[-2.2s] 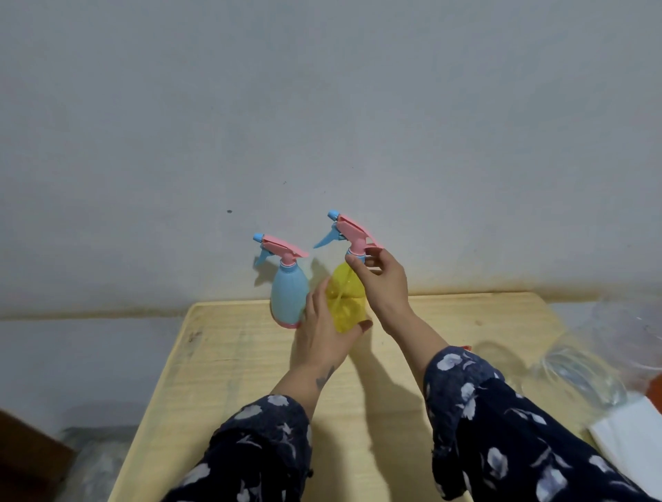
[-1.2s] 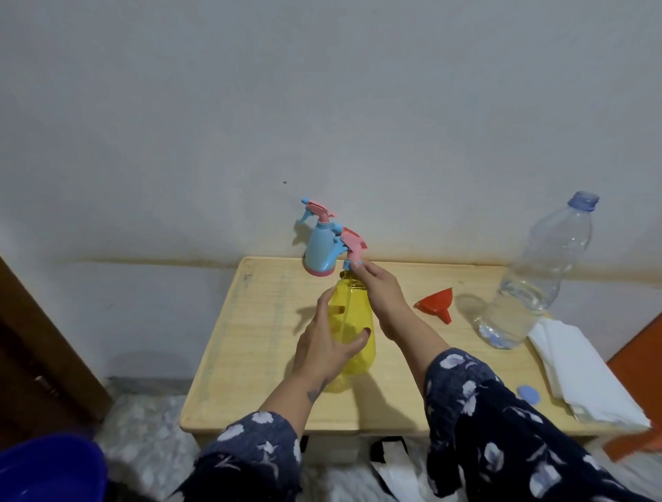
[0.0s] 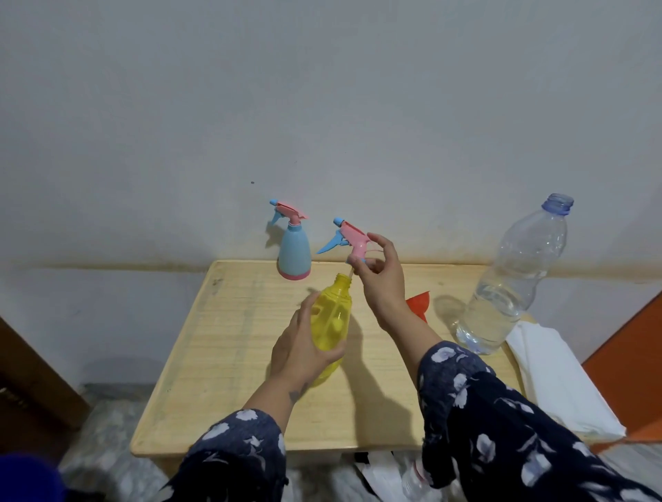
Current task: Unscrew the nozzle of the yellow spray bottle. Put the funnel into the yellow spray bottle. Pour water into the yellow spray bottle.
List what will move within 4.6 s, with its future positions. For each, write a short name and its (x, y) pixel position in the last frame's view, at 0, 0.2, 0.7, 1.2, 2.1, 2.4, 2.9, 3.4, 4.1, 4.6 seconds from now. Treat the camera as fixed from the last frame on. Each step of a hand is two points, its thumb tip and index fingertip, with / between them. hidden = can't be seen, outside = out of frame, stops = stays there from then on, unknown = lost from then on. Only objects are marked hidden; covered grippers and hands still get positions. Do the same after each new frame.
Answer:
yellow spray bottle body: (330, 324) (316, 327) (289, 298) (315, 306) (324, 317) (325, 317) (320, 319) (320, 323) (318, 327) (326, 319)
pink and blue spray nozzle with tube: (353, 237) (376, 207) (378, 265) (378, 325) (383, 329) stops
red funnel: (419, 305) (419, 305) (419, 305) (419, 305) (394, 286) (343, 256) (322, 269) stops
left hand: (348, 341)/(320, 291) (328, 347)/(307, 295) (303, 319)/(276, 272) (332, 316)/(299, 280) (346, 335)/(300, 291) (337, 319)/(317, 288) (331, 319)/(308, 291) (329, 320)/(303, 285) (357, 369)/(335, 361) (340, 318)/(292, 300)
right hand: (351, 257)/(365, 235) (371, 228)/(388, 209) (381, 276)/(388, 259) (385, 328)/(390, 316) (379, 286)/(407, 270) (335, 258)/(365, 241) (308, 288)/(341, 257) (313, 306)/(348, 256) (448, 361)/(461, 332) (480, 293)/(533, 273)

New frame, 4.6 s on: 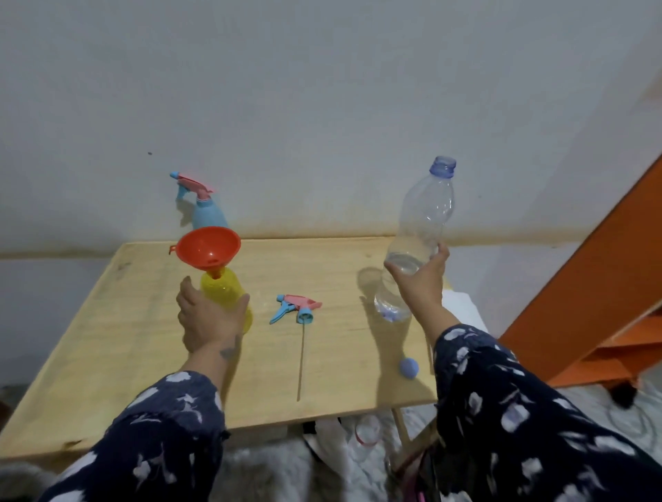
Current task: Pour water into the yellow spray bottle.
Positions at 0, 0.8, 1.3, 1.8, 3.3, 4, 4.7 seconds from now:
clear plastic water bottle: (417, 241) (353, 265) (341, 281) (331, 275) (329, 255) (323, 271) (385, 244)
left hand: (244, 296)/(190, 281) (245, 294)/(210, 280) stops
right hand: (385, 262)/(436, 240) (339, 278)/(343, 212) (334, 293)/(311, 220) (333, 291)/(297, 221) (337, 270)/(292, 209) (315, 287)/(293, 211) (366, 253)/(417, 204)

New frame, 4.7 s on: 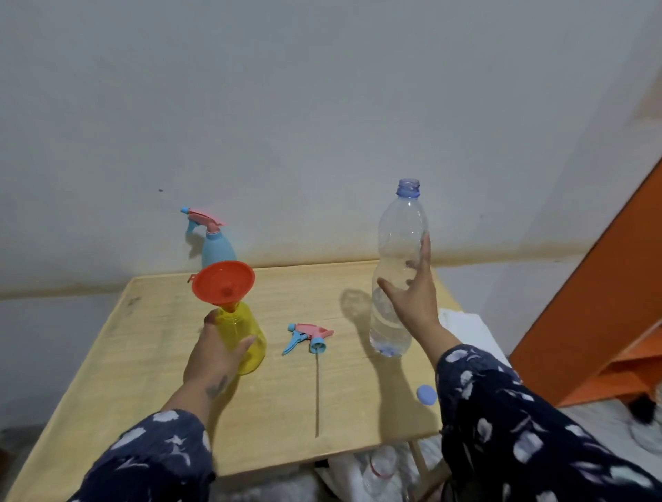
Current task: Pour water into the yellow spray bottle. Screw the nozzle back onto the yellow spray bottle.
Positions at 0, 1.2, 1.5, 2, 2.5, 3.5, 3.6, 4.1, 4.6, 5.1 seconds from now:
yellow spray bottle body: (240, 336) (243, 336) (243, 337) (237, 339) (238, 340) (244, 338) (247, 338) (252, 326) (247, 319) (249, 327)
red funnel: (223, 284) (223, 284) (223, 284) (224, 280) (220, 266) (216, 260) (219, 261) (303, 272) (328, 292) (316, 305)
clear plastic water bottle: (398, 271) (398, 257) stops
left hand: (254, 336)/(222, 314) (256, 338)/(224, 317) (254, 339)/(226, 312) (252, 333)/(228, 308) (254, 328)/(229, 302) (261, 320)/(234, 296) (264, 320)/(236, 297) (264, 314)/(240, 288) (260, 311)/(234, 288) (263, 317)/(235, 293)
right hand: (378, 279)/(427, 231) (329, 323)/(341, 289) (224, 322)/(273, 268) (209, 297)/(251, 257) (213, 280)/(251, 241) (218, 278)/(258, 233) (222, 278)/(261, 235) (300, 259)/(321, 261) (324, 294)/(352, 288) (311, 345)/(318, 334)

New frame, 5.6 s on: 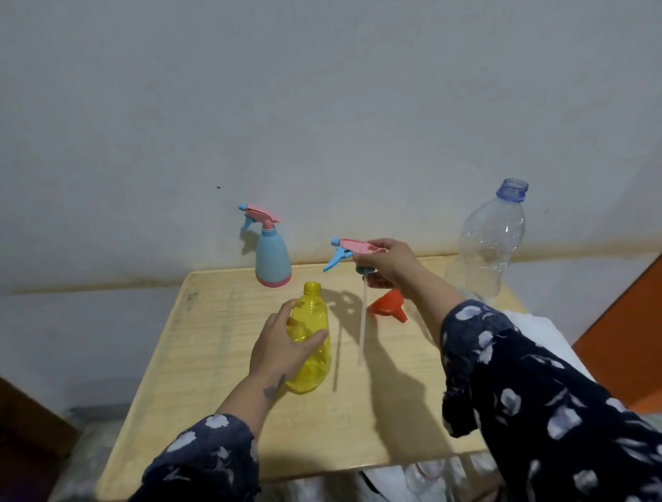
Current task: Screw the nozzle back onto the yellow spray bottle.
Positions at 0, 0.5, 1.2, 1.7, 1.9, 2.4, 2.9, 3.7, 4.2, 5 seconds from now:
yellow spray bottle body: (309, 340) (297, 351) (314, 312) (316, 327) (317, 332) (311, 327) (307, 330) (314, 322) (315, 322) (322, 354)
pink and blue spray nozzle with tube: (358, 248) (353, 155) (316, 218) (317, 221) (322, 223) (332, 230) (326, 241) (329, 234) (330, 237) (336, 261)
left hand: (324, 327)/(300, 298) (319, 339)/(294, 303) (332, 293)/(309, 263) (332, 298)/(329, 282) (330, 299)/(333, 288) (334, 303)/(325, 280) (331, 310)/(309, 278) (334, 302)/(307, 271) (334, 301)/(305, 271) (348, 336)/(309, 305)
right hand: (355, 259)/(364, 245) (343, 172)/(365, 150) (309, 232)/(330, 219) (322, 248)/(310, 206) (325, 248)/(312, 209) (320, 243)/(324, 219) (321, 262)/(317, 220) (312, 257)/(316, 210) (309, 257)/(320, 214) (309, 259)/(338, 225)

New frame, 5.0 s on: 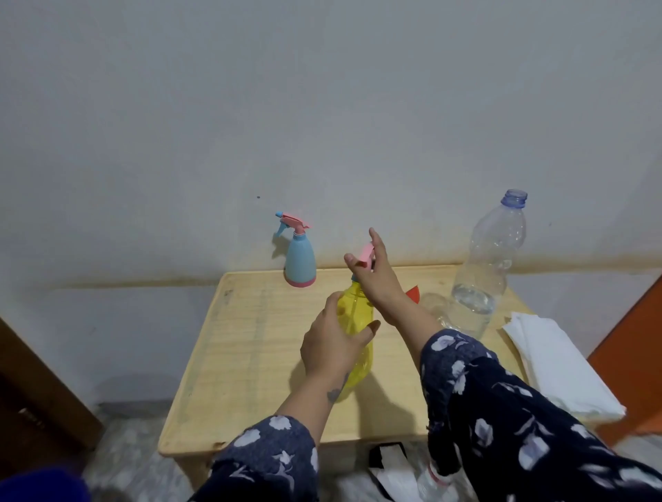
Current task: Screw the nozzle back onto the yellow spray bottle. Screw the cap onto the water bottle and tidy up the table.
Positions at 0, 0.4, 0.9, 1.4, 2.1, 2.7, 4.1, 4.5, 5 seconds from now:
yellow spray bottle body: (354, 333) (456, 444) outside outside (408, 457) (352, 309) (352, 261) stops
pink and blue spray nozzle with tube: (365, 258) (422, 345) (484, 420) (427, 450) (407, 345) (356, 233) (352, 216) stops
left hand: (377, 317)/(343, 293) (334, 377)/(322, 369) (334, 430)/(320, 415) (320, 459)/(305, 440) (396, 414)/(371, 400) (374, 324)/(338, 287) (352, 279)/(336, 256) (397, 296)/(392, 279) (507, 283)/(460, 241)
right hand: (345, 254)/(368, 228) (405, 329)/(400, 327) (455, 394)/(449, 397) (396, 424)/(384, 415) (392, 329)/(383, 312) (340, 286)/(363, 276) (358, 254)/(370, 238) (425, 319)/(413, 300) (501, 382)/(490, 373)

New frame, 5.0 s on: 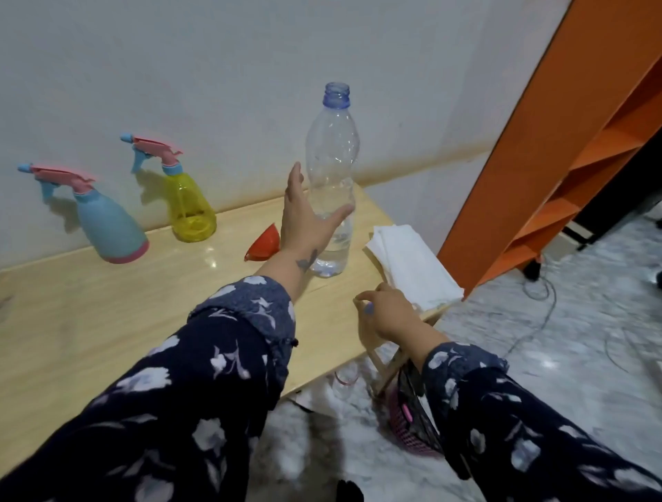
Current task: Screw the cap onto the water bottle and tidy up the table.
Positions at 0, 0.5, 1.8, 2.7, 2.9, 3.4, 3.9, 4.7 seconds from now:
red funnel: (265, 244) (265, 244) (265, 244) (265, 244) (268, 246) (274, 249) (276, 194) (303, 196)
clear plastic water bottle: (331, 183) (330, 192) (327, 193) (333, 188) (334, 188) (336, 191) (341, 167) (331, 121)
blue bottle cap: (369, 308) (392, 205) (358, 70) (366, 79) (359, 81) (338, 95) (339, 71) (345, 42)
left hand: (351, 204)/(296, 163) (348, 208)/(310, 175) (345, 201)/(310, 170) (355, 215)/(314, 166) (311, 255)/(293, 196) (263, 258)/(286, 230) (288, 200)/(267, 178) (312, 197)/(291, 185)
right hand: (365, 305)/(356, 298) (380, 205)/(374, 197) (313, 89)/(324, 86) (320, 122)/(339, 86) (321, 196)/(358, 144) (310, 239)/(350, 191) (317, 207)/(350, 168) (326, 162)/(346, 130)

